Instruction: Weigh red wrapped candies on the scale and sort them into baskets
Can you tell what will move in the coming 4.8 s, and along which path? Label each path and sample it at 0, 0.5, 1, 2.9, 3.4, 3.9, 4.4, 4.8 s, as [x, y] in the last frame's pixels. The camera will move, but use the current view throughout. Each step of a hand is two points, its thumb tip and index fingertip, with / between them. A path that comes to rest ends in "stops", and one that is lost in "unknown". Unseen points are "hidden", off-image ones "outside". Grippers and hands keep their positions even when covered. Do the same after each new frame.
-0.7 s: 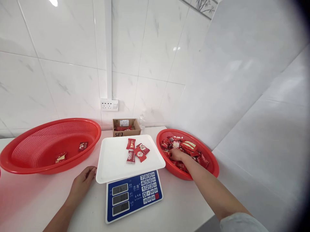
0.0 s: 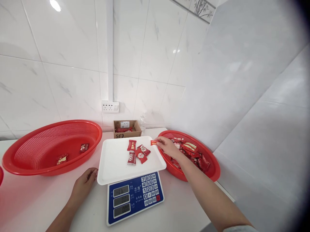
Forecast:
red plastic basket: [1, 175] [1, 175] [1, 175] hidden outside [55, 161] [51, 161] [51, 161]
small orange-red candy: [154, 142] [132, 151] [134, 151] [134, 151] [134, 151] [134, 151] [134, 151] [130, 151]
right hand: [157, 142]/[154, 141] [135, 156]/[130, 151] [130, 169]/[126, 158] [162, 177]/[161, 178] [161, 178]/[159, 179] [162, 179]/[159, 179] [158, 172]/[155, 171] [158, 173]/[155, 173]

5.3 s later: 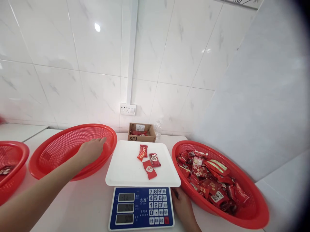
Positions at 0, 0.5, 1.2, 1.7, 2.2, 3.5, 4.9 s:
dark red candy with white lettering and checkered ends: [115, 165] [91, 159] stops
red candy with gold lettering: [142, 152] [146, 151] [146, 157] [147, 162] stops
red candy with round white emblem: [150, 169] [150, 169] [149, 164] [118, 146] [125, 167] [131, 155] [130, 169]
left hand: [103, 145]/[106, 140] [157, 166]/[152, 149] [157, 149]/[152, 154] [124, 134]/[123, 141] [130, 139]/[129, 146] [131, 152]/[134, 151] [125, 160]/[130, 150]
right hand: [170, 188]/[166, 187] [170, 188]/[166, 187] [170, 188]/[166, 188] [170, 189]/[166, 188] [170, 189]/[167, 189] [170, 188]/[167, 188] [157, 124]/[167, 121]

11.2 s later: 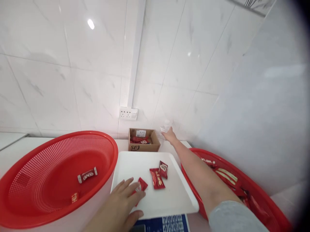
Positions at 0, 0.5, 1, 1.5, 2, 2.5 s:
red candy with gold lettering: [157, 179] [158, 180] [161, 193] [159, 191] [135, 177] [96, 181]
red candy with round white emblem: [141, 186] [142, 189] [137, 185] [75, 199] stops
dark red square candy with white logo: [163, 169] [163, 169] [163, 169] [163, 169] [161, 178] [156, 178]
left hand: [139, 211]/[148, 193] [142, 199]/[145, 195] [128, 187]/[138, 187] [127, 181]/[129, 172] [133, 175]/[136, 168] [142, 187]/[141, 174]

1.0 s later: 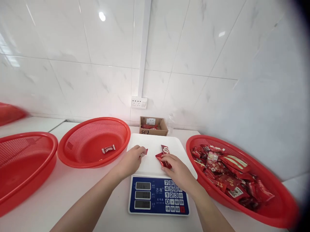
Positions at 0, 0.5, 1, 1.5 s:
red candy with gold lettering: [163, 160] [162, 160] [142, 146] [115, 147]
red candy with round white emblem: [144, 152] [103, 154] stops
left hand: [138, 154]/[145, 155] [137, 148]/[139, 144] [141, 145]/[144, 141] [148, 153]/[148, 147]
right hand: [164, 166]/[159, 162] [166, 166]/[159, 157] [166, 161]/[163, 151] [163, 155]/[158, 153]

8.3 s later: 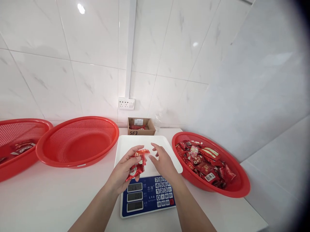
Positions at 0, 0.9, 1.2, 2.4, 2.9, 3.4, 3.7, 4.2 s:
handful of red wrapped candies: [136, 168] [146, 182] [143, 179] [141, 194] [140, 197] [140, 197] [146, 197] [142, 210]
bright red candy with large gold characters: hidden [152, 168] [154, 167] [153, 183] [154, 180] [152, 179] [156, 175] [157, 188]
left hand: [142, 156]/[144, 147] [154, 175]/[153, 155] [150, 165]/[153, 167] [145, 172]/[143, 189] [148, 171]/[146, 190] [148, 172]/[144, 190] [155, 178]/[148, 190] [160, 191]/[144, 204]
right hand: [152, 154]/[151, 143] [157, 164]/[158, 171] [159, 165]/[160, 172] [157, 182]/[160, 197] [161, 180]/[157, 196] [155, 183]/[153, 191] [154, 178]/[152, 181] [159, 180]/[162, 193]

